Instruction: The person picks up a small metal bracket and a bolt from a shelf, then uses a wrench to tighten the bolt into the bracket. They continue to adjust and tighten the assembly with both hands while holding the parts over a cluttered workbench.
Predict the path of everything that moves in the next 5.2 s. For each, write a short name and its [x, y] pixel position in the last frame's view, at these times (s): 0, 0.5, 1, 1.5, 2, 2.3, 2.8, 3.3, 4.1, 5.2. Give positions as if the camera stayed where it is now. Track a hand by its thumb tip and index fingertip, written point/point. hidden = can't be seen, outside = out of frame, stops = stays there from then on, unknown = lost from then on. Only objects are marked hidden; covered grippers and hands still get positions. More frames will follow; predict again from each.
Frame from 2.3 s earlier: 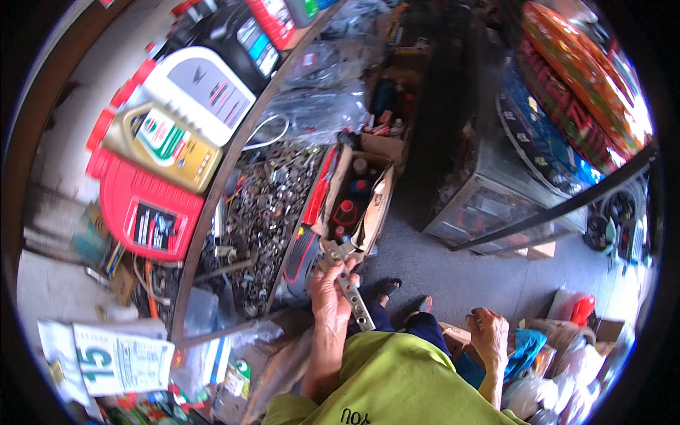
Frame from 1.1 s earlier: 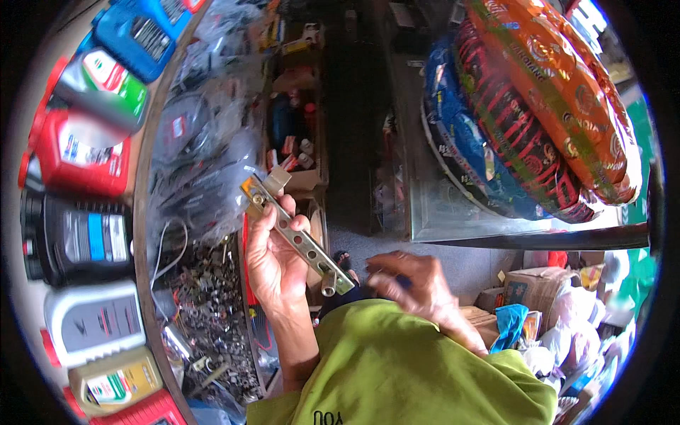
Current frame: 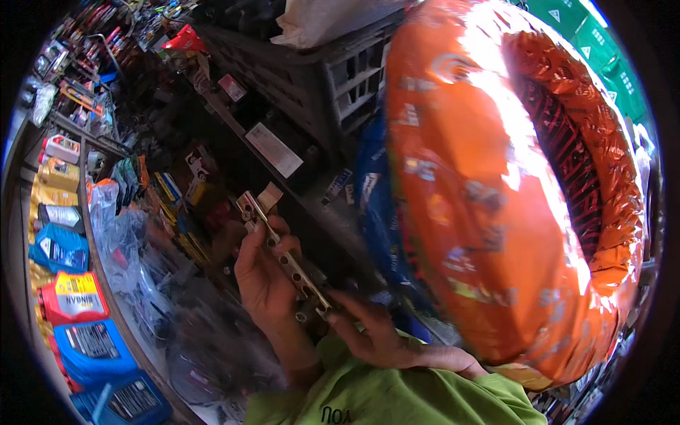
perforated metal bracket with bolt: [283, 255] [206, 255] [178, 375] [173, 311] [136, 147] [166, 141] [166, 132] [158, 87] [155, 71] [132, 50]
left hand: [250, 232]/[246, 208] [167, 242]/[161, 217] [159, 410]/[119, 379] [147, 329]/[131, 303] [141, 145]/[131, 143] [172, 152]/[163, 142] [171, 141]/[162, 131] [159, 93]/[154, 87] [155, 69]/[154, 65] [128, 47]/[128, 46]
right hand: [333, 319]/[329, 293] [269, 298]/[267, 274] [261, 365]/[249, 343] [257, 330]/[255, 305] [180, 188]/[183, 168] [166, 151]/[170, 135] [168, 140]/[172, 127] [157, 91]/[160, 87] [163, 65]/[163, 69] [154, 56]/[156, 57]

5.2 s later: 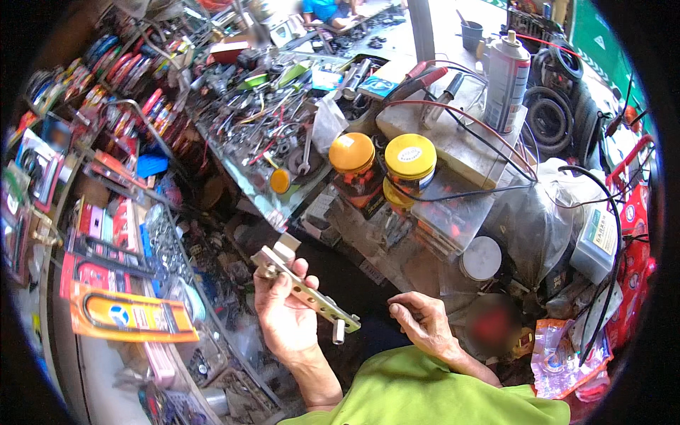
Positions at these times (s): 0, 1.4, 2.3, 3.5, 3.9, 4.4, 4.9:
perforated metal bracket with bolt: [305, 290] [192, 131] [244, 111] [241, 99] [239, 98] [244, 101] [243, 116]
green and black screwdriver: hidden [281, 82] [295, 89] [251, 119] [254, 119] [257, 116] [279, 122]
left hand: [278, 275]/[266, 255] [183, 120]/[183, 113] [246, 97]/[247, 91] [242, 101]/[241, 97] [240, 99]/[237, 97] [245, 105]/[242, 99] [247, 107]/[253, 101]
right hand: [394, 307]/[392, 301] [295, 148]/[299, 149] [307, 87]/[308, 85] [258, 144]/[261, 117] [262, 143]/[264, 117] [265, 140]/[266, 115] [282, 149]/[287, 125]

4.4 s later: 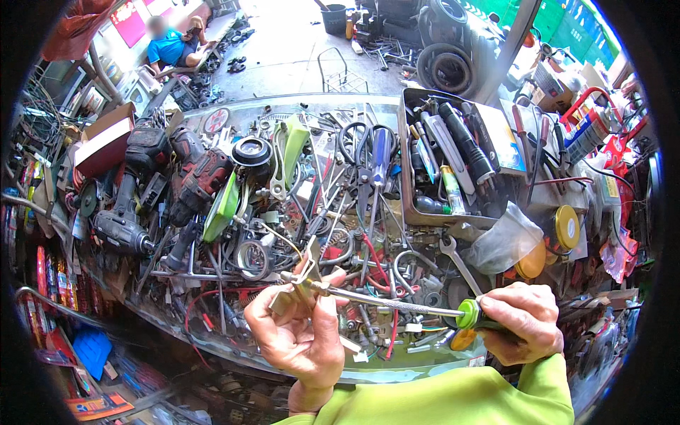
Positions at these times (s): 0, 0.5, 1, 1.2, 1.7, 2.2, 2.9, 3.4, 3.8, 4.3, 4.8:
perforated metal bracket with bolt: [303, 285] [317, 311] [305, 309] [322, 306] [355, 307] [416, 295] [440, 323] [429, 323] [421, 322] [420, 319] [415, 272]
green and black screwdriver: [452, 313] [426, 281] [386, 276] [393, 277] [405, 261] stops
silver open-end wrench: [463, 270] [463, 270] [463, 270] [463, 270] [451, 270] [554, 293] [524, 265] [510, 288] [496, 285] [489, 332] [403, 397]
left hand: [324, 295]/[285, 282] [302, 287]/[287, 262] [279, 289]/[280, 268] [302, 289]/[303, 271] [347, 285]/[335, 263] [422, 291]/[398, 262] [457, 314]/[436, 283] [433, 301]/[421, 273] [429, 296]/[413, 268] [425, 306]/[406, 272] [418, 283]/[404, 264]
right hand: [482, 329]/[483, 303] [453, 310]/[453, 278] [405, 315]/[401, 280] [408, 314]/[415, 280] [462, 291]/[466, 273] [565, 291]/[560, 275] [541, 255]/[522, 248] [519, 282]/[513, 263] [509, 281]/[497, 267] [472, 346]/[484, 326] [403, 343]/[439, 329]

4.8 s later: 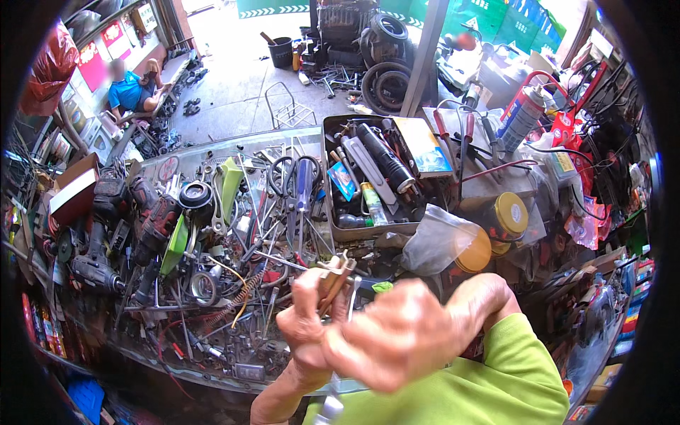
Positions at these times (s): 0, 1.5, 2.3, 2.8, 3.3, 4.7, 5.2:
perforated metal bracket with bolt: [335, 282] [335, 313] [318, 279] [328, 282] [343, 292] [335, 314] [341, 281]
silver open-end wrench: [334, 391] [386, 323] [349, 330] [366, 336] [394, 232] [397, 250] [355, 329]
left hand: [342, 292]/[321, 276] [342, 291]/[337, 270] [328, 281]/[308, 268] [337, 291]/[320, 279] [357, 298]/[334, 278] [349, 288]/[332, 268] [349, 283]/[336, 265]
right hand: [322, 342]/[353, 327] [385, 345]/[381, 331] [360, 351]/[346, 334] [378, 351]/[357, 326] [392, 232]/[378, 243] [421, 214]/[412, 224] [356, 355]/[342, 344]

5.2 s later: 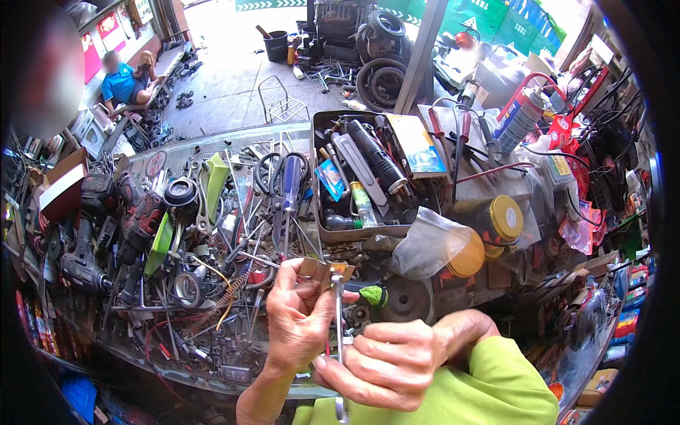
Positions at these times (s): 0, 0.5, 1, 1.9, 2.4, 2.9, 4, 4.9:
perforated metal bracket with bolt: [327, 285] [320, 316] [320, 312] [314, 316] [324, 319] [334, 322] [328, 327] [333, 334]
silver open-end wrench: [340, 340] [384, 243] [345, 335] [383, 307] [302, 271] [410, 257] [403, 273] [378, 338]
left hand: [336, 288]/[322, 268] [336, 291]/[323, 267] [331, 287]/[315, 261] [325, 287]/[313, 260] [355, 301]/[345, 272] [353, 305]/[344, 278] [343, 299]/[334, 264] [330, 338]/[298, 278]
right hand: [340, 366]/[326, 356] [403, 205]/[399, 210] [356, 376]/[349, 366] [402, 338]/[394, 309] [318, 295]/[321, 281] [434, 254]/[409, 235] [428, 251]/[410, 253] [364, 349]/[357, 318]

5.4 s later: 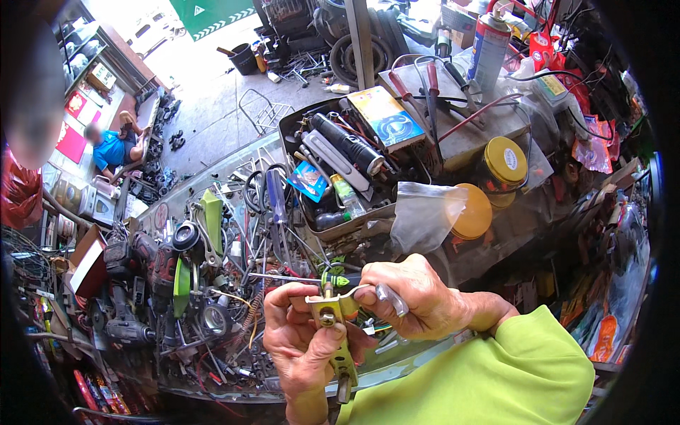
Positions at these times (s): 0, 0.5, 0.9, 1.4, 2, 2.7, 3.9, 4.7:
perforated metal bracket with bolt: [337, 338] [311, 324] [306, 322] [316, 322] [311, 322] [326, 338] [324, 332] [316, 324]
silver open-end wrench: [390, 297] [446, 275] [415, 252] [347, 220] [328, 251] [386, 252] [377, 248] [367, 278]
left hand: [336, 326]/[304, 287] [304, 315]/[279, 273] [298, 303]/[285, 264] [268, 296]/[293, 261] [263, 291]/[285, 271] [331, 314]/[339, 284] [319, 299]/[330, 272] [287, 286]/[305, 271]
right hand: [363, 306]/[361, 292] [399, 269]/[398, 256] [454, 214]/[426, 230] [362, 254]/[345, 230] [334, 263]/[328, 254] [404, 208]/[390, 230] [388, 214]/[378, 231] [407, 292]/[377, 275]

